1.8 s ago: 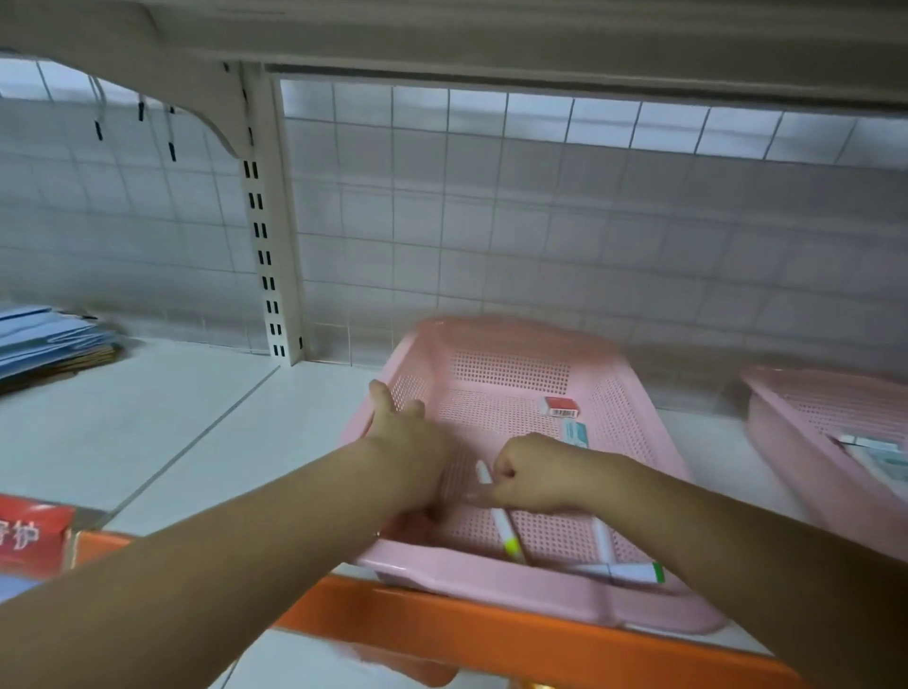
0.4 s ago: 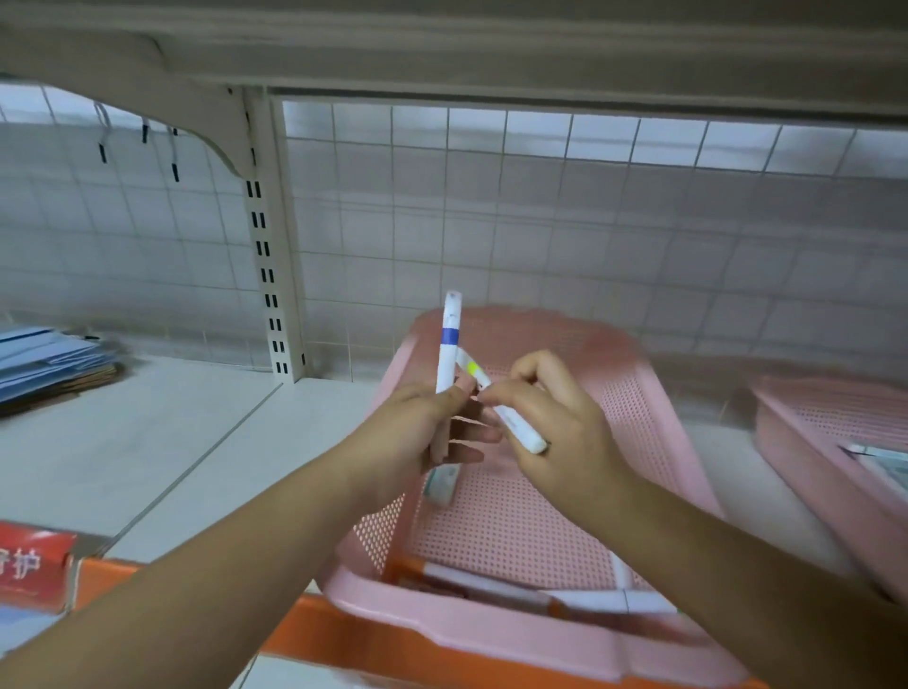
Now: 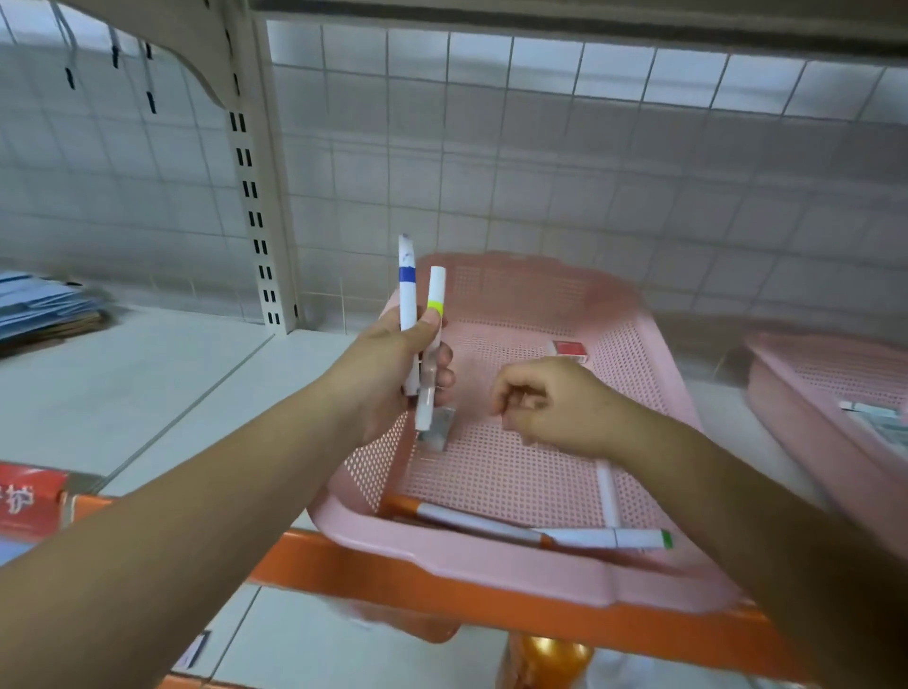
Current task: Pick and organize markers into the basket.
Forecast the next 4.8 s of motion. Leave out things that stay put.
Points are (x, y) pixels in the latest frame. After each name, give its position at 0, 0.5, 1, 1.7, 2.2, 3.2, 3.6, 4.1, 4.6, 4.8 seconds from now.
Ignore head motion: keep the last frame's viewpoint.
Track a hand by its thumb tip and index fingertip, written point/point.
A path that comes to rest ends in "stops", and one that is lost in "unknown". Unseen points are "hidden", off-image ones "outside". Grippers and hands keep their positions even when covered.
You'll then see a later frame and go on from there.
white marker with blue band: (409, 310) (408, 317) (426, 324) (411, 313) (430, 321) (426, 333) (423, 327) (428, 322) (423, 320) (436, 324)
white marker with yellow band: (430, 348) (424, 354) (440, 351) (427, 345) (444, 350) (423, 384) (425, 375) (435, 360) (426, 367) (428, 378)
white marker with orange cap: (468, 521) (489, 452) (473, 352) (442, 346) (460, 354) (440, 383) (440, 374) (447, 367) (440, 368) (442, 376)
white marker with green ends: (589, 538) (589, 538) (589, 538) (526, 483) (487, 353) (455, 377) (453, 364) (462, 354) (452, 355) (457, 366)
plain white marker: (606, 486) (606, 486) (606, 486) (606, 486) (606, 486) (586, 471) (502, 388) (477, 358) (466, 352) (473, 367)
left hand: (441, 309)/(447, 324) (445, 332)/(445, 335) (461, 331)/(476, 326) (447, 317)/(451, 318) (469, 326)/(480, 331) (448, 361)/(460, 351) (460, 361)/(469, 342) (477, 346)/(487, 318) (471, 348)/(471, 333) (473, 361)/(475, 350)
right hand: (504, 411)/(491, 424) (485, 468)/(513, 479) (459, 368)/(465, 389) (518, 497)/(519, 485) (495, 360)/(465, 339) (574, 448)/(581, 443) (487, 400)/(491, 381) (468, 355)/(483, 374) (491, 352)/(487, 344) (553, 347)/(539, 291)

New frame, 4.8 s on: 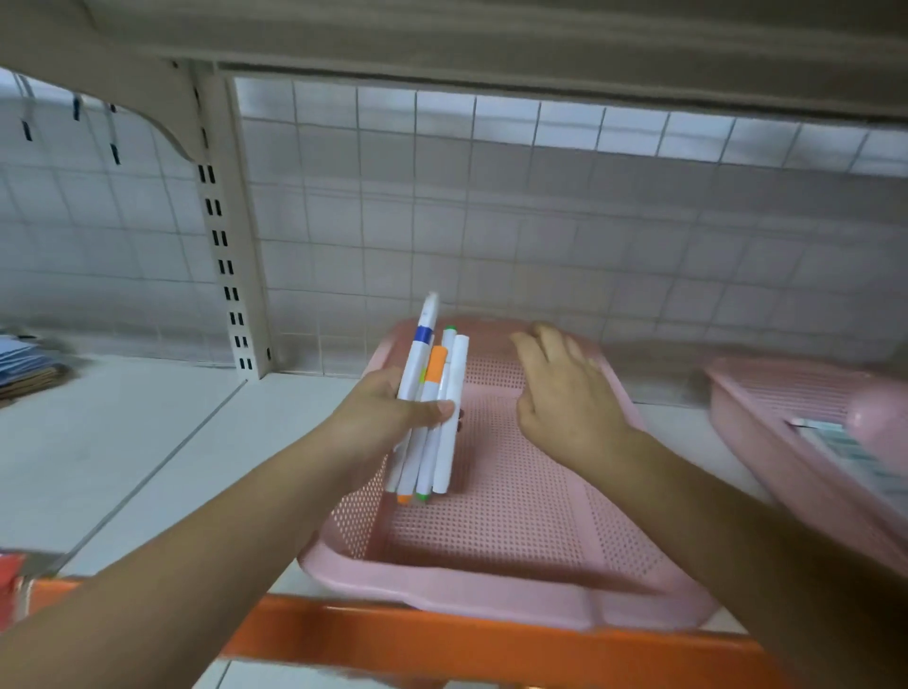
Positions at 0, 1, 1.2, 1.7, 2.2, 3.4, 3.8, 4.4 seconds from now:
white marker with blue band: (413, 371) outside outside outside outside hidden hidden hidden
white marker with yellow band: (407, 426) outside outside hidden hidden hidden hidden hidden
white marker with orange cap: (421, 425) outside outside outside hidden hidden hidden hidden
white marker with green ends: (436, 416) outside outside outside hidden hidden hidden hidden
plain white marker: (451, 415) hidden hidden outside hidden hidden hidden hidden
left hand: (450, 405)/(452, 395) outside outside outside outside outside outside outside/(762, 524)
right hand: (527, 386)/(511, 332) outside outside outside outside outside outside outside/(812, 538)

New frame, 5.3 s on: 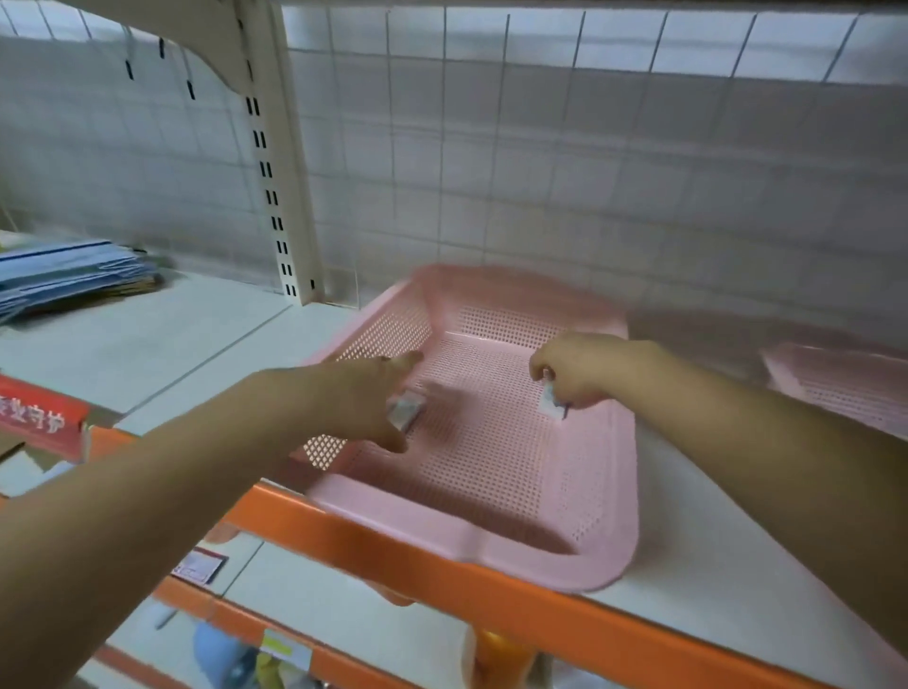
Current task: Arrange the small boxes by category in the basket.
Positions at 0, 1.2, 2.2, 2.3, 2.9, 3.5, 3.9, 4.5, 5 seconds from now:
teal and white eraser box: (404, 412) (457, 354) (886, 403) (883, 409) (849, 400) (838, 422) (850, 421) (850, 419) (905, 410)
teal and white eraser box: (552, 401) (554, 337) outside outside outside outside (906, 433) outside hidden
left hand: (410, 443)/(427, 344) (442, 364)/(427, 359) (867, 420)/(851, 413) (872, 423)/(848, 410) (847, 415)/(839, 398) (842, 435)/(830, 410) (853, 436)/(845, 408) (843, 428)/(841, 409) (895, 419)/outside
right hand: (561, 386)/(533, 378) (569, 337)/(559, 329) outside outside outside outside outside outside/(898, 443) outside

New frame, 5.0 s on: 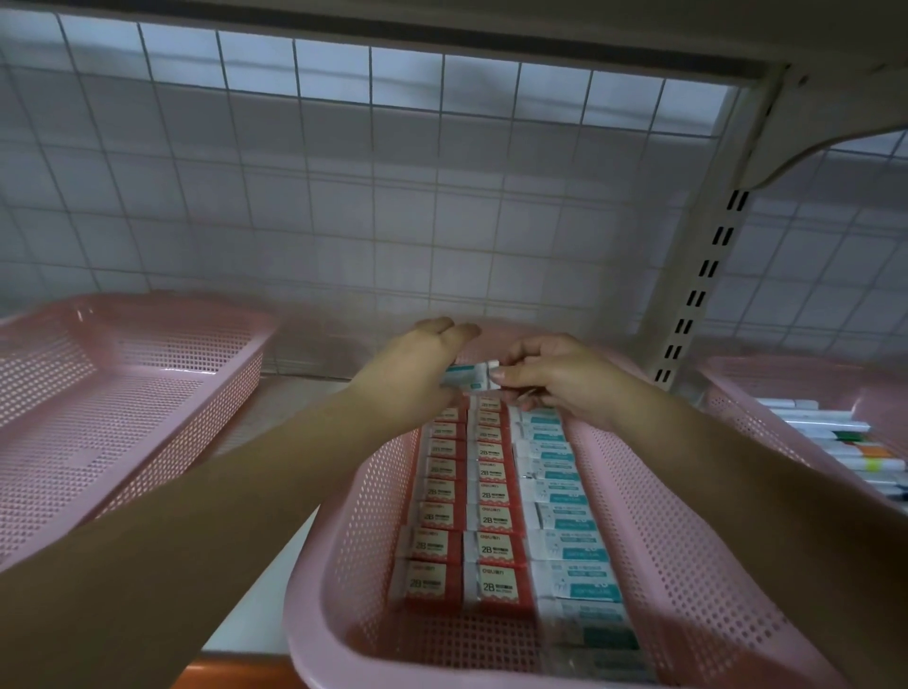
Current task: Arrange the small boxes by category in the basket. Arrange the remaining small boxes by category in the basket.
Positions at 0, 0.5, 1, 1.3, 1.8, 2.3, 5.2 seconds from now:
teal and white eraser box: (472, 376) (465, 372) (541, 402) (532, 394) (529, 392) (527, 394) hidden
left hand: (464, 385)/(479, 321) (455, 359)/(457, 349) (463, 398)/(473, 391) (456, 400)/(466, 392) (456, 401)/(464, 400) (452, 403)/(464, 403) outside
right hand: (487, 381)/(494, 375) (480, 373)/(480, 368) (529, 391)/(514, 374) (533, 400)/(531, 387) (542, 416)/(547, 408) (551, 412)/(530, 410) (189, 402)/(186, 401)

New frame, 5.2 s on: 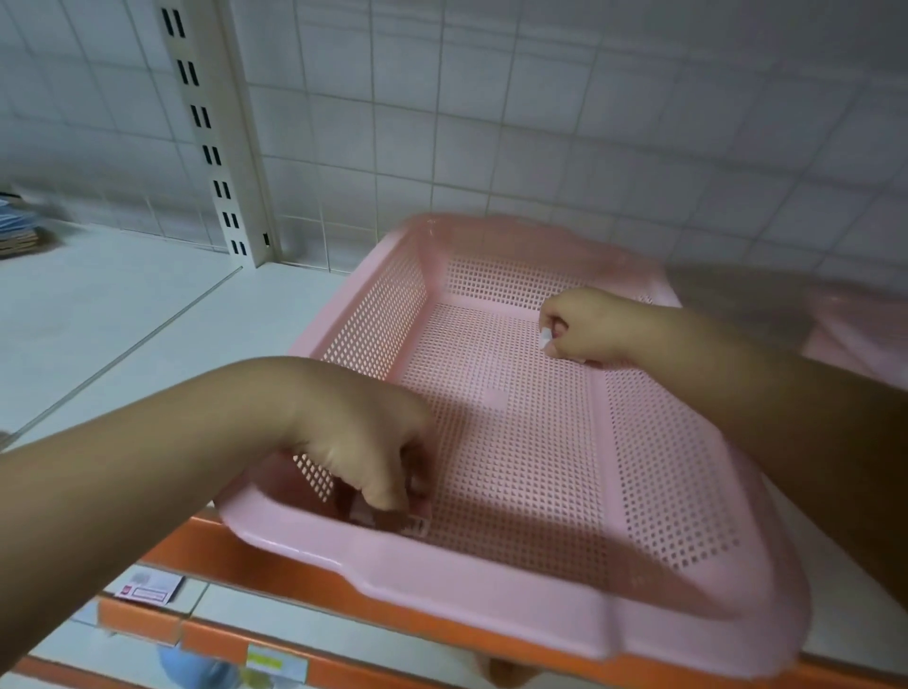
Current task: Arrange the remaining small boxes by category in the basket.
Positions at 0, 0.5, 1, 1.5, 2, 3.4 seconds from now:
red eraser box: (556, 342) (658, 249) outside outside outside outside
red eraser box: (390, 517) (552, 325) outside outside outside outside
left hand: (373, 517)/(398, 509) (565, 356)/(590, 315) outside outside outside outside
right hand: (547, 346)/(546, 344) (652, 240)/(663, 228) outside outside outside outside

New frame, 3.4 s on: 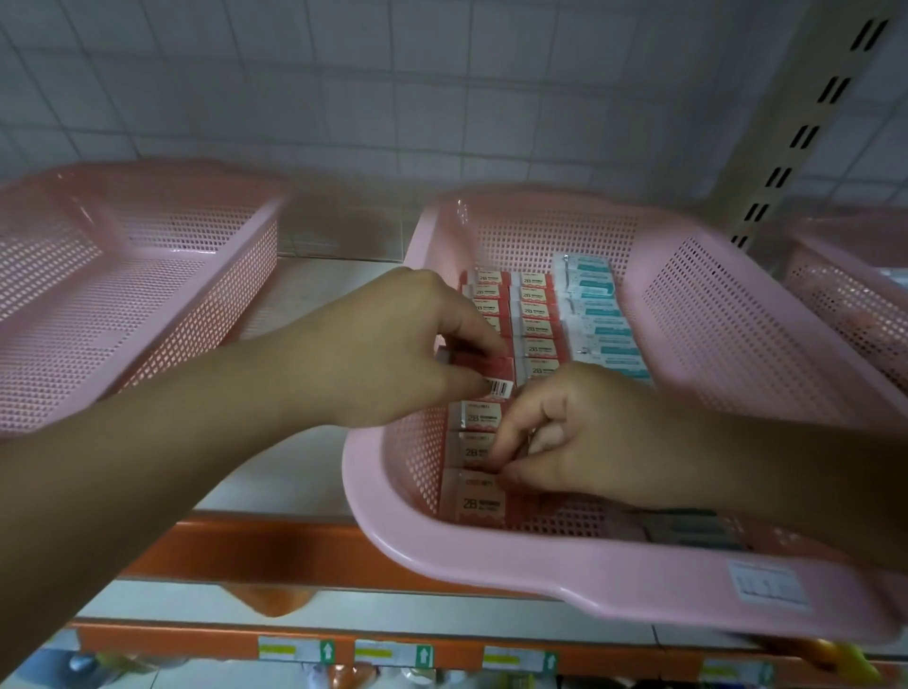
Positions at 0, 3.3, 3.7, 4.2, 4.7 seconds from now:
red eraser box: (482, 375) (526, 400) hidden hidden hidden
left hand: (489, 388)/(523, 361) (514, 399)/(494, 396) (495, 295)/(484, 298) (530, 280)/(522, 291) (545, 309)/(544, 298)
right hand: (484, 479)/(473, 475) (549, 416)/(554, 405) (618, 260)/(612, 261) (630, 297)/(608, 278) (609, 310)/(590, 286)

